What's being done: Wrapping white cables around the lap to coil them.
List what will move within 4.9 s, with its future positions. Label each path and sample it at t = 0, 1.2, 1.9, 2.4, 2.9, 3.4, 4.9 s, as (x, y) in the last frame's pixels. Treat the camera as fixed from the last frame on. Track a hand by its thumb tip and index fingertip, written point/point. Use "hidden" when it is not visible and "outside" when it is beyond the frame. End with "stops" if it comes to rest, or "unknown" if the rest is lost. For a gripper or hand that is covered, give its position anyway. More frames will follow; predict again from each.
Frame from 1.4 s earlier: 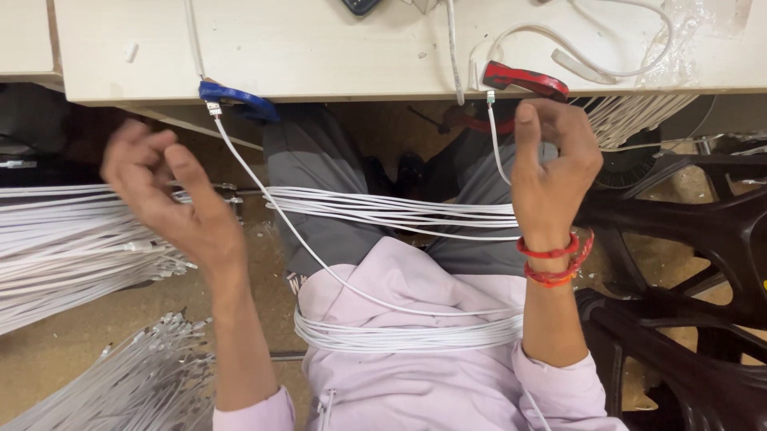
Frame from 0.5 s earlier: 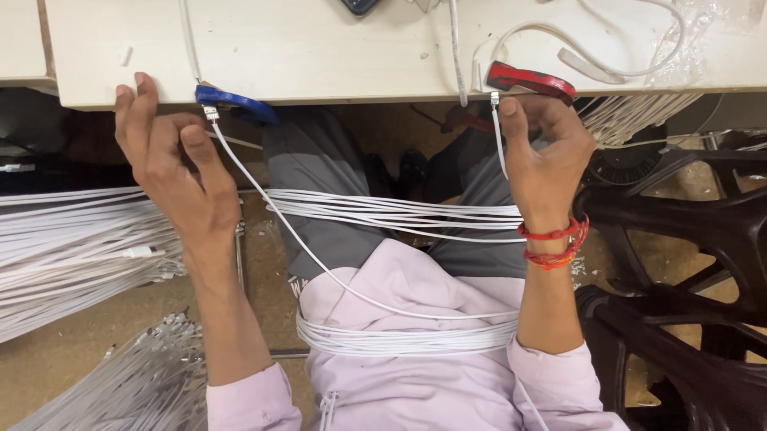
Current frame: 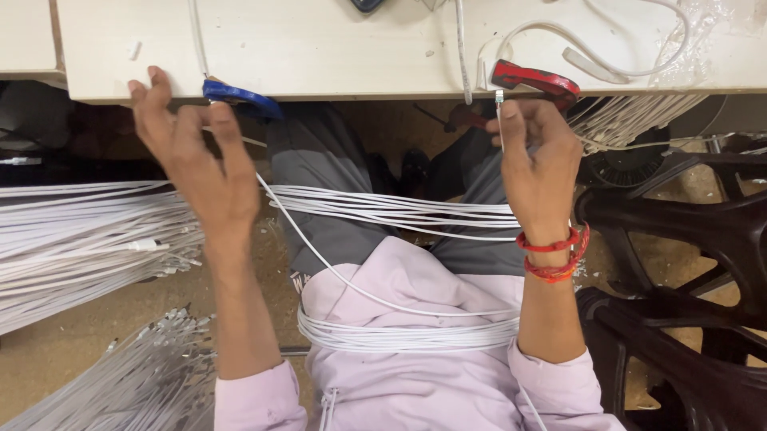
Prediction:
white USB cable: (437, 314) (432, 316) (430, 313) (410, 268) (420, 227) (420, 227) hidden
left hand: (220, 108)/(228, 128) (208, 102)/(234, 119) (17, 187)/(54, 180) (78, 170)/(48, 174) (343, 239)/(341, 240) (354, 239)/(354, 253) (295, 309)/(332, 336)
right hand: (506, 103)/(502, 110) (466, 171)/(451, 186) outside/(746, 205) (744, 197)/(742, 190) (481, 272)/(481, 258) (422, 351)/(421, 328) (465, 312)/(487, 311)

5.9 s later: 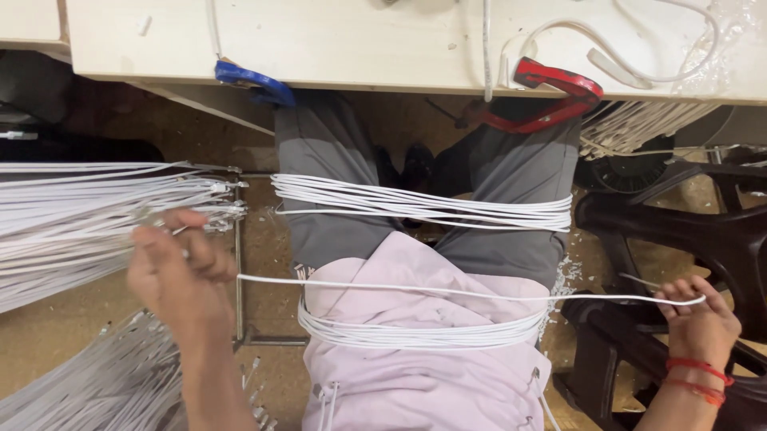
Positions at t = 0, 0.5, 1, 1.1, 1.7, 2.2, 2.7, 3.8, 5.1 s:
white USB cable: (455, 292) (498, 287) (504, 293) (493, 290) (447, 259) (456, 262) (457, 260) (497, 257) (495, 250)
left hand: (134, 231)/(204, 229) (155, 197)/(196, 209) (221, 129)/(258, 151) (229, 117)/(263, 137) (241, 95)/(267, 121) (233, 84)/(260, 111) (230, 72)/(258, 96) (235, 72)/(271, 99) (230, 73)/(270, 103)

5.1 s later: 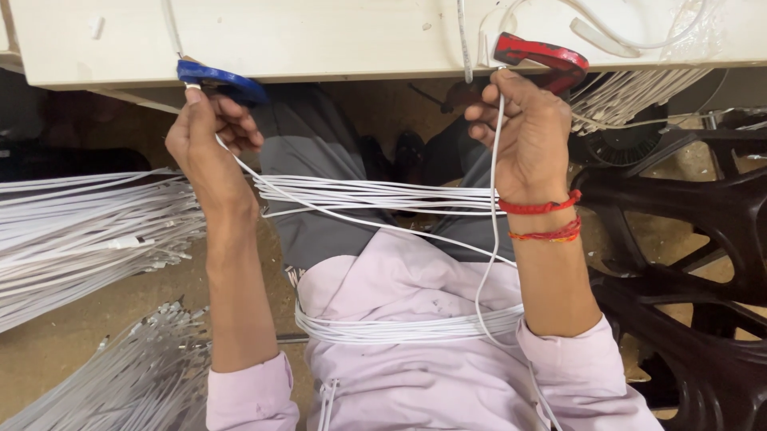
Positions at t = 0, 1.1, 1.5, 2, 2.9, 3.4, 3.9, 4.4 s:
left hand: (189, 90)/(235, 116) (231, 156)/(265, 150) (232, 153)/(264, 153) (227, 158)/(257, 158) (220, 165)/(248, 164) (222, 167)/(249, 168) (215, 168)/(249, 165) (186, 151)/(236, 142)
right hand: (509, 74)/(497, 80) (554, 110)/(489, 127) (558, 111)/(501, 125) (559, 107)/(505, 123) (540, 97)/(493, 114) (536, 103)/(490, 120) (529, 107)/(484, 121) (530, 86)/(467, 107)

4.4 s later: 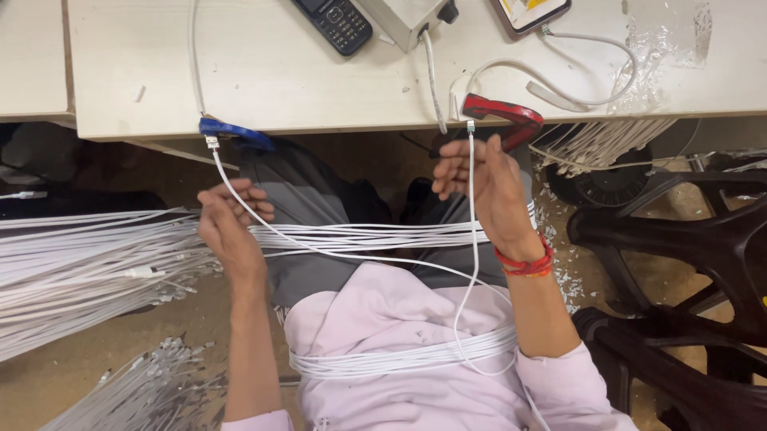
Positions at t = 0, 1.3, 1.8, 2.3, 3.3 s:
left hand: (203, 195)/(246, 186) (209, 133)/(234, 154) (206, 131)/(236, 149) (210, 134)/(231, 158) (212, 139)/(228, 165)
right hand: (498, 137)/(448, 154) (472, 117)/(454, 139) (471, 119)/(455, 144) (477, 167)/(457, 189) (489, 177)/(468, 199)

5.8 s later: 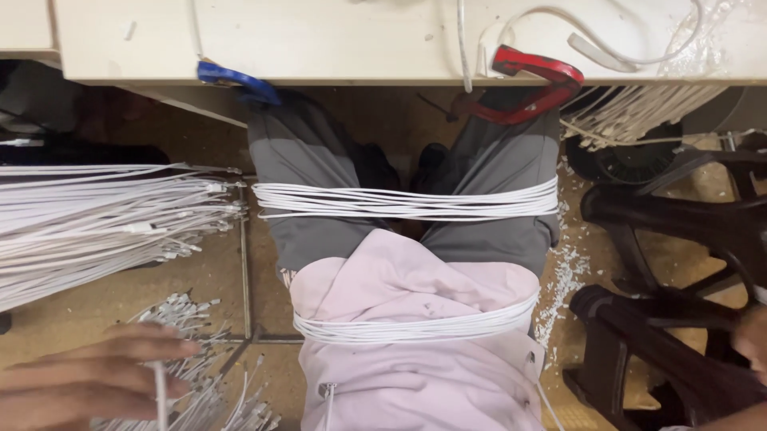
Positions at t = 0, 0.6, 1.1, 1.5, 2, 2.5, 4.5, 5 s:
white USB cable: hidden hidden hidden hidden (415, 325) (419, 327) (431, 317) (429, 316)
left hand: outside/(163, 413) (295, 360)/(307, 353) (383, 364)/(385, 362) (384, 369)/(399, 342) (256, 344)/(295, 319) (279, 365)/(252, 293) (210, 183)/(244, 188) (262, 146)/(292, 158)
right hand: (750, 332)/(724, 307) (448, 332)/(445, 312) (429, 333)/(436, 320) (425, 323)/(429, 311) (455, 326)/(464, 322) (544, 302)/(564, 294) outside (621, 212)/(595, 211)

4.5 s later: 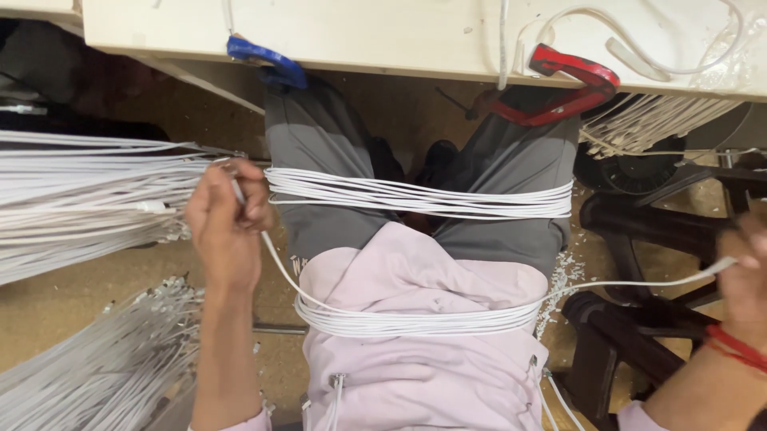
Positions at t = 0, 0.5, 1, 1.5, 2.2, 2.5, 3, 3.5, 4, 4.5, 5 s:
white USB cable: (431, 320) (432, 320) (438, 311) (437, 309) (443, 309) (447, 307) stops
left hand: (210, 173)/(245, 180) (269, 138)/(298, 151) (238, 79)/(271, 100) (238, 64)/(271, 86) (230, 53)/(266, 71) (232, 56)/(278, 76) (224, 54)/(257, 81) (193, 62)/(272, 91) (210, 108)/(276, 123) (228, 121)/(281, 135) (237, 124)/(285, 138)
right hand: outside (629, 224)/(602, 221) (539, 243)/(526, 236) (531, 241)/(516, 235) (533, 225)/(512, 226) (526, 186)/(506, 191) (540, 126)/(514, 132) (547, 87)/(517, 92) (548, 84)/(520, 89) (543, 77)/(519, 85) (602, 101)/(528, 108)

